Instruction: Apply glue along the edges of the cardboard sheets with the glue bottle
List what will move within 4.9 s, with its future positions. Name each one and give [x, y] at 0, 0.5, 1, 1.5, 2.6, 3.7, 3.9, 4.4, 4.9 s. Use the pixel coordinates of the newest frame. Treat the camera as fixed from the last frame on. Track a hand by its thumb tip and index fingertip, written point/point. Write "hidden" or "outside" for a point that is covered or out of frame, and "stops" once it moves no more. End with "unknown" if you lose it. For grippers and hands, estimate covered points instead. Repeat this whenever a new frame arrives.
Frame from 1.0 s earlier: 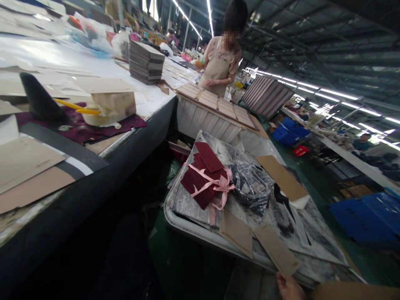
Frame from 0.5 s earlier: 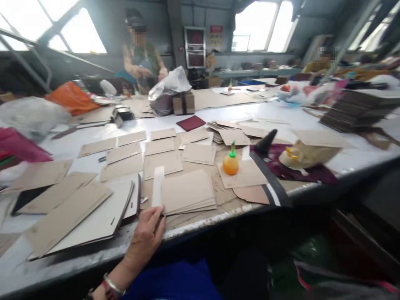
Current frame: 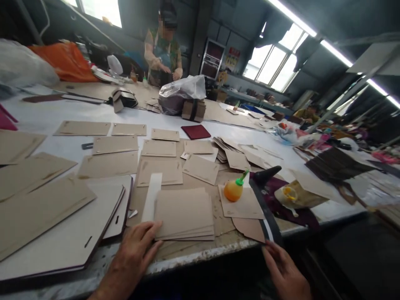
amber glue bottle with green nozzle: [233, 190] [236, 189] [252, 209] [217, 219] [200, 204] [195, 211] [194, 203] [242, 216] [239, 214]
left hand: [160, 240]/[162, 224] [156, 239]/[163, 227] [152, 240]/[161, 229] [147, 238]/[157, 232] [144, 236]/[156, 230] [145, 237]/[156, 232] [147, 237]/[156, 231] [148, 238]/[156, 231] [150, 238]/[157, 232]

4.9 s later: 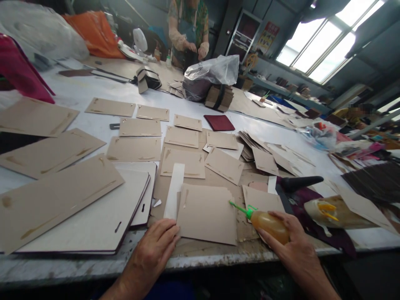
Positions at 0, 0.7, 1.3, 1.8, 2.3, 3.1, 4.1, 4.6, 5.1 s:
amber glue bottle with green nozzle: [269, 227] [278, 233] [236, 267] [241, 271] [274, 284] [226, 273] [327, 263] [295, 196] [279, 184]
right hand: [264, 227]/[271, 215] [278, 225]/[281, 219] [229, 269]/[238, 248] [233, 271]/[241, 251] [265, 281]/[276, 267] [220, 273]/[232, 257] [340, 266]/[325, 250] [298, 191]/[301, 190] [280, 187]/[285, 185]

